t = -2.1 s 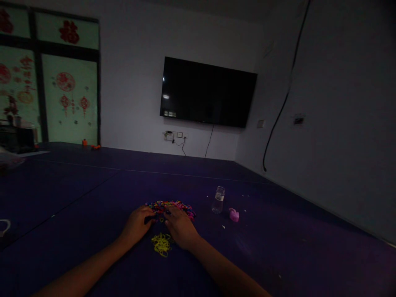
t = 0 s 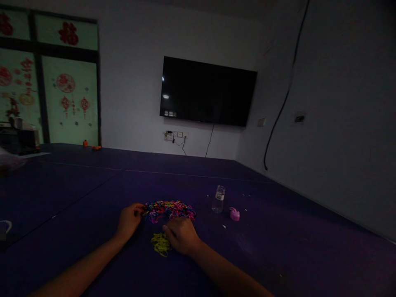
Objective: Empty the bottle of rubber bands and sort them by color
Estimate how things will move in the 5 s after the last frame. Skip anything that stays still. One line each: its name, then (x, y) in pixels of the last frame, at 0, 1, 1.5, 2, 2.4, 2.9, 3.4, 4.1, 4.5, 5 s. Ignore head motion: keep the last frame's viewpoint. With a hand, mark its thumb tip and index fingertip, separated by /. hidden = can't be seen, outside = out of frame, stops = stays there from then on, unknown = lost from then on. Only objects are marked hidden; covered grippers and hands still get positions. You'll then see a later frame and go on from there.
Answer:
left hand: (139, 211)/(145, 208) (157, 221)/(162, 210) (155, 213)/(160, 210) (159, 211)/(167, 205) (158, 211)/(163, 210) (159, 215)/(165, 215) (164, 218)/(165, 202) (165, 218)/(166, 202) (160, 204)/(164, 201) (138, 191)/(146, 202)
right hand: (164, 228)/(168, 236) (177, 212)/(173, 210) (175, 213)/(170, 209) (174, 207)/(169, 207) (174, 208)/(169, 207) (169, 215)/(166, 204) (180, 209)/(173, 204) (173, 210)/(167, 205) (172, 202)/(170, 197) (172, 195)/(166, 200)

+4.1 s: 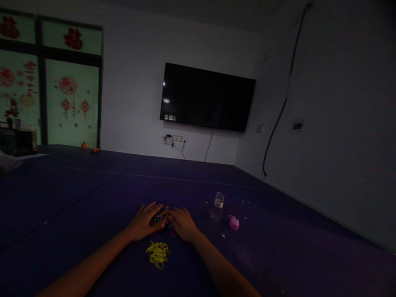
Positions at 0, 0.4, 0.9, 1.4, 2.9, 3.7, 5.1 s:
left hand: (162, 226)/(164, 208) (157, 210)/(162, 208) (134, 197)/(142, 208) (136, 195)/(150, 201) (153, 228)/(158, 228) (154, 223)/(157, 225) (153, 230)/(160, 236)
right hand: (170, 217)/(165, 212) (169, 208)/(167, 203) (170, 201)/(164, 206) (179, 207)/(173, 207) (176, 228)/(168, 226) (173, 233)/(164, 229) (171, 236)/(162, 231)

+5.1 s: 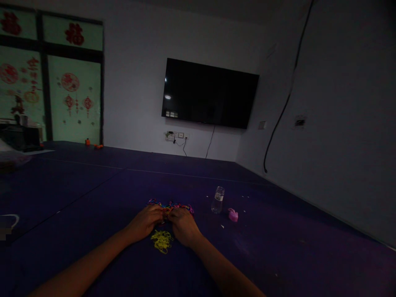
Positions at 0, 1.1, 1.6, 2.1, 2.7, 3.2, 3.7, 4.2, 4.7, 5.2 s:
left hand: (157, 221)/(163, 226) (157, 213)/(160, 217) (155, 211)/(161, 208) (158, 216)/(159, 218) (158, 212)/(159, 217) (157, 219)/(163, 220) (152, 213)/(157, 215) (156, 218)/(159, 220) (155, 214)/(158, 218) (160, 219)/(158, 224)
right hand: (174, 226)/(165, 221) (172, 223)/(164, 219) (173, 222)/(166, 218) (178, 212)/(170, 211) (173, 219)/(165, 227) (168, 221)/(162, 222) (166, 223)/(162, 219) (168, 222)/(162, 220) (167, 223)/(161, 217) (170, 223)/(164, 230)

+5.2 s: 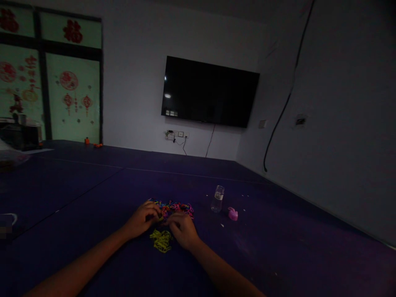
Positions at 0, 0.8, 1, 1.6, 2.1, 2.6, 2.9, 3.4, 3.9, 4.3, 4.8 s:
left hand: (160, 218)/(158, 224) (156, 216)/(164, 214) (156, 216)/(164, 214) (157, 218)/(164, 216) (156, 218)/(165, 217) (155, 219)/(166, 217) (155, 216)/(165, 214) (157, 219)/(164, 217) (158, 216)/(165, 215) (159, 217)/(160, 216) (162, 222)/(159, 225)
right hand: (170, 222)/(163, 229) (166, 222)/(160, 219) (164, 225)/(159, 217) (164, 224)/(159, 217) (165, 224)/(159, 219) (166, 224)/(160, 217) (165, 224)/(160, 215) (163, 226)/(159, 219) (164, 224)/(159, 216) (164, 225)/(155, 221) (166, 227)/(159, 235)

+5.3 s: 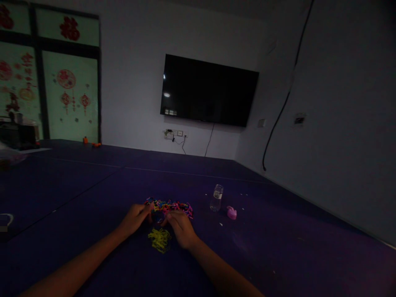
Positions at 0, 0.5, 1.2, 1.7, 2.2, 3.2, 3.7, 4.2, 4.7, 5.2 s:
left hand: (154, 203)/(151, 222) (153, 202)/(152, 225) (153, 214)/(159, 214) (152, 213)/(160, 212) (151, 211)/(158, 210) (147, 205)/(152, 205) (146, 202)/(150, 202) (150, 207)/(155, 203) (158, 213)/(162, 211) (155, 209)/(159, 207)
right hand: (169, 214)/(161, 228) (175, 207)/(168, 220) (175, 209)/(173, 216) (174, 211)/(172, 217) (173, 211)/(172, 217) (174, 212)/(172, 218) (173, 211)/(172, 218) (171, 213)/(167, 213) (164, 225)/(157, 219) (164, 224)/(157, 216)

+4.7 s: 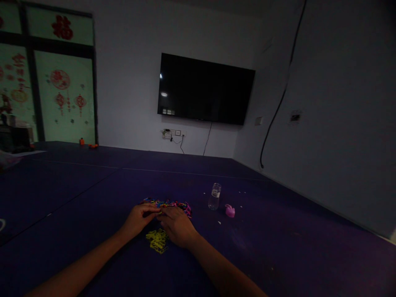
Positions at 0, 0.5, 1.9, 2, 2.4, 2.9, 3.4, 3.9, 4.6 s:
left hand: (156, 213)/(160, 212) (153, 210)/(157, 207) (148, 209)/(147, 213) (148, 209)/(146, 213) (141, 203)/(141, 204) (144, 211)/(149, 207) (146, 209)/(148, 210) (144, 202)/(145, 205) (151, 205)/(153, 208)
right hand: (162, 225)/(155, 220) (163, 224)/(155, 217) (161, 225)/(158, 226) (160, 226)/(158, 227) (160, 226)/(158, 228) (159, 227)/(158, 229) (159, 227)/(158, 229) (159, 227)/(158, 230) (161, 222)/(154, 214)

